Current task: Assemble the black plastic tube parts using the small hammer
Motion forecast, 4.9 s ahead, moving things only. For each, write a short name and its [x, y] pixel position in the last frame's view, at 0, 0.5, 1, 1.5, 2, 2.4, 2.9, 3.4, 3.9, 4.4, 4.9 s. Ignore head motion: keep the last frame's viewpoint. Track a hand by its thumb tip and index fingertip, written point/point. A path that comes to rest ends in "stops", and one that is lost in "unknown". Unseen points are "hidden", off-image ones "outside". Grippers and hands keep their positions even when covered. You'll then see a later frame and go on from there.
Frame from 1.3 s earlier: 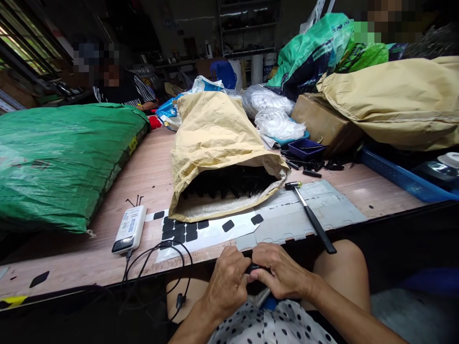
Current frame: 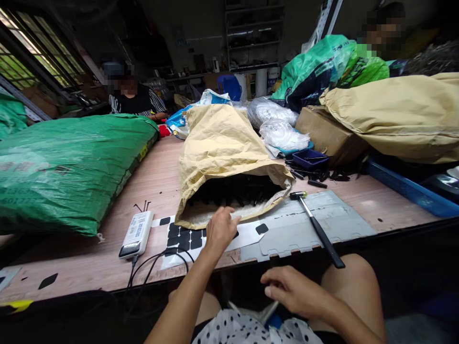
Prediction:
small hammer with black handle: [315, 225] [313, 214] [291, 223] [260, 237] [254, 237] [261, 237] [312, 221] [297, 207] stops
black plastic tube part: hidden [227, 209] [247, 229] [245, 230] [245, 231] [247, 230] [248, 230] [249, 231] [269, 279] hidden hidden
left hand: [239, 219]/[236, 215] [229, 214]/[227, 214] [248, 233]/[248, 228] [248, 233]/[247, 230] [248, 233]/[246, 231] [247, 233]/[247, 228] [244, 235]/[247, 228] [245, 238]/[248, 229] [266, 280]/[267, 277] [268, 288]/[264, 283] [230, 204]/[227, 202]
right hand: [269, 286]/[262, 280] [310, 213]/[310, 205] unknown

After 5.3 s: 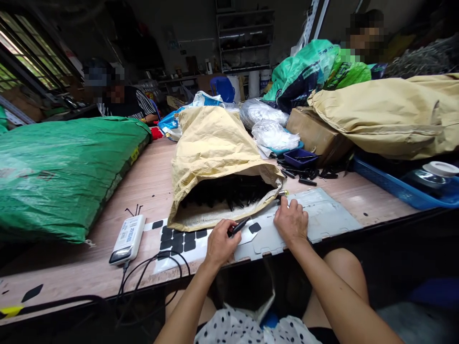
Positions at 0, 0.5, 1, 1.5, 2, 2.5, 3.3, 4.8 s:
small hammer with black handle: [287, 204] [292, 210] [257, 240] [258, 239] [296, 219] [303, 231] stops
black plastic tube part: [238, 227] [240, 227] [237, 231] [239, 230] [241, 229] [241, 225] [234, 233] [237, 237]
left hand: [235, 232]/[236, 227] [239, 233]/[240, 227] [241, 234]/[241, 228] [240, 234]/[242, 227] [237, 236]/[240, 228] [240, 240]/[239, 225] [233, 233]/[231, 230] [236, 230]/[230, 243]
right hand: [281, 208]/[284, 198] [292, 209]/[289, 200] [256, 242]/[249, 227] [258, 241]/[249, 226] [298, 219]/[293, 205] [242, 230]/[241, 232] [235, 238]/[242, 244] [238, 245]/[242, 243]

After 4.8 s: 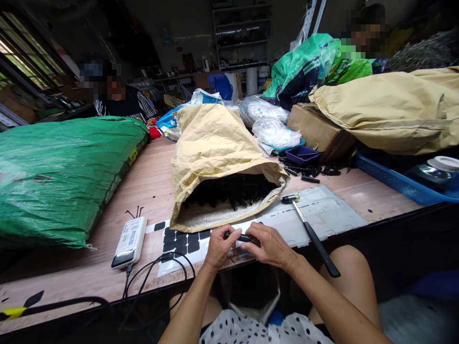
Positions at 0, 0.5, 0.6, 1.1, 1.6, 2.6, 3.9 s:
small hammer with black handle: [309, 229] [309, 229] [309, 229] [309, 229] [309, 229] [293, 229] [281, 232]
black plastic tube part: [242, 237] [240, 235] [240, 235] [254, 258] hidden hidden hidden
left hand: [241, 230]/[235, 243] [242, 236]/[240, 235] [242, 237]/[240, 236] [236, 233]/[239, 225] [238, 220]/[237, 218] [245, 236]/[244, 230] [245, 232]/[244, 229]
right hand: [243, 245]/[247, 243] [245, 240]/[249, 242] [244, 241]/[249, 243] [256, 267]/[266, 269] [262, 287]/[258, 281] [292, 231]/[290, 223] [284, 236]/[274, 219]

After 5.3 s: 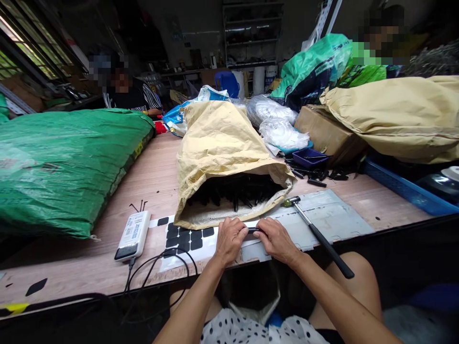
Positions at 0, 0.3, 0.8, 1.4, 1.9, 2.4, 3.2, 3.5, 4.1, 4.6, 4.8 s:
small hammer with black handle: [315, 230] [315, 230] [315, 230] [315, 230] [315, 230] [315, 230] [315, 230] [308, 223] [304, 229] [272, 243] [262, 241]
black plastic tube part: [252, 229] [252, 230] [253, 233] [266, 300] hidden hidden hidden hidden hidden hidden hidden
black plastic tube part: hidden hidden hidden hidden hidden hidden [223, 215] [252, 226] [254, 230] [248, 229] [248, 229]
left hand: [247, 227]/[246, 236] [247, 226]/[244, 238] [249, 230]/[245, 241] [268, 302]/[264, 300] [251, 241]/[250, 246] unknown
right hand: [255, 231]/[259, 236] [253, 237]/[258, 234] [253, 236]/[257, 238] [267, 232]/[261, 224] [266, 231]/[261, 226] [266, 230]/[260, 227] [290, 220]/[284, 214] [304, 219]/[307, 213] [302, 228]/[298, 226] [276, 249]/[265, 231] [273, 249]/[259, 232]

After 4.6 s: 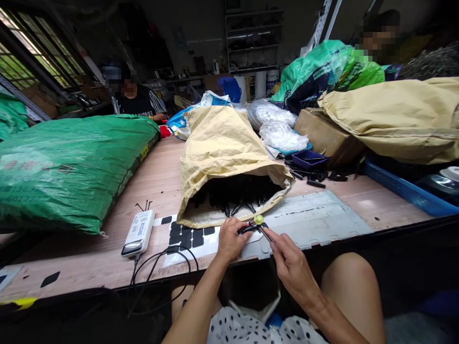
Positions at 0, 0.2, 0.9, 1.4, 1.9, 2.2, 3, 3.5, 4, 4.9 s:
small hammer with black handle: [270, 240] [260, 238] [304, 220] [311, 232] stops
black plastic tube part: [247, 228] [247, 228] [250, 228] [251, 228] [243, 228] [237, 226] [245, 232] stops
left hand: [250, 233]/[251, 226] [249, 232]/[251, 227] [246, 234]/[248, 228] [247, 231]/[247, 229] [248, 231]/[245, 226] [244, 225]/[243, 229] [252, 236]/[250, 236] [254, 236]/[248, 232] [247, 234]/[248, 232] [248, 234]/[251, 231]
right hand: [274, 246]/[263, 229] [271, 247]/[258, 231] [306, 226]/[299, 211] [270, 228]/[265, 214] [249, 234]/[249, 232] [245, 236]/[243, 232] [249, 232]/[253, 235] [251, 238]/[259, 237] [252, 235]/[257, 236] [253, 239]/[260, 241]

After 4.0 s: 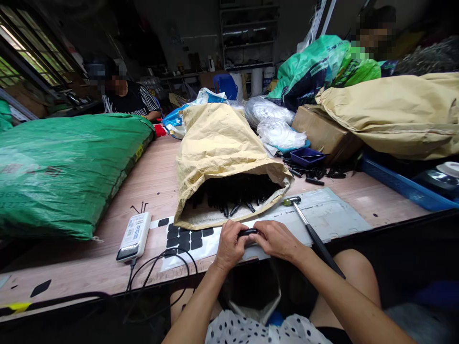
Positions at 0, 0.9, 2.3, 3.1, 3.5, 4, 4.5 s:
small hammer with black handle: [312, 231] [312, 231] [312, 231] [312, 231] [307, 223] [305, 222] [284, 235]
left hand: [246, 234]/[248, 232] [248, 235]/[251, 232] [259, 288]/[258, 277] [243, 224]/[242, 222] [248, 231]/[248, 227] stops
right hand: [252, 235]/[257, 236] [253, 240]/[261, 241] [268, 214]/[267, 215] [270, 214]/[270, 217] [301, 218]/[306, 215] [297, 217]/[302, 214] [283, 235]/[277, 218]

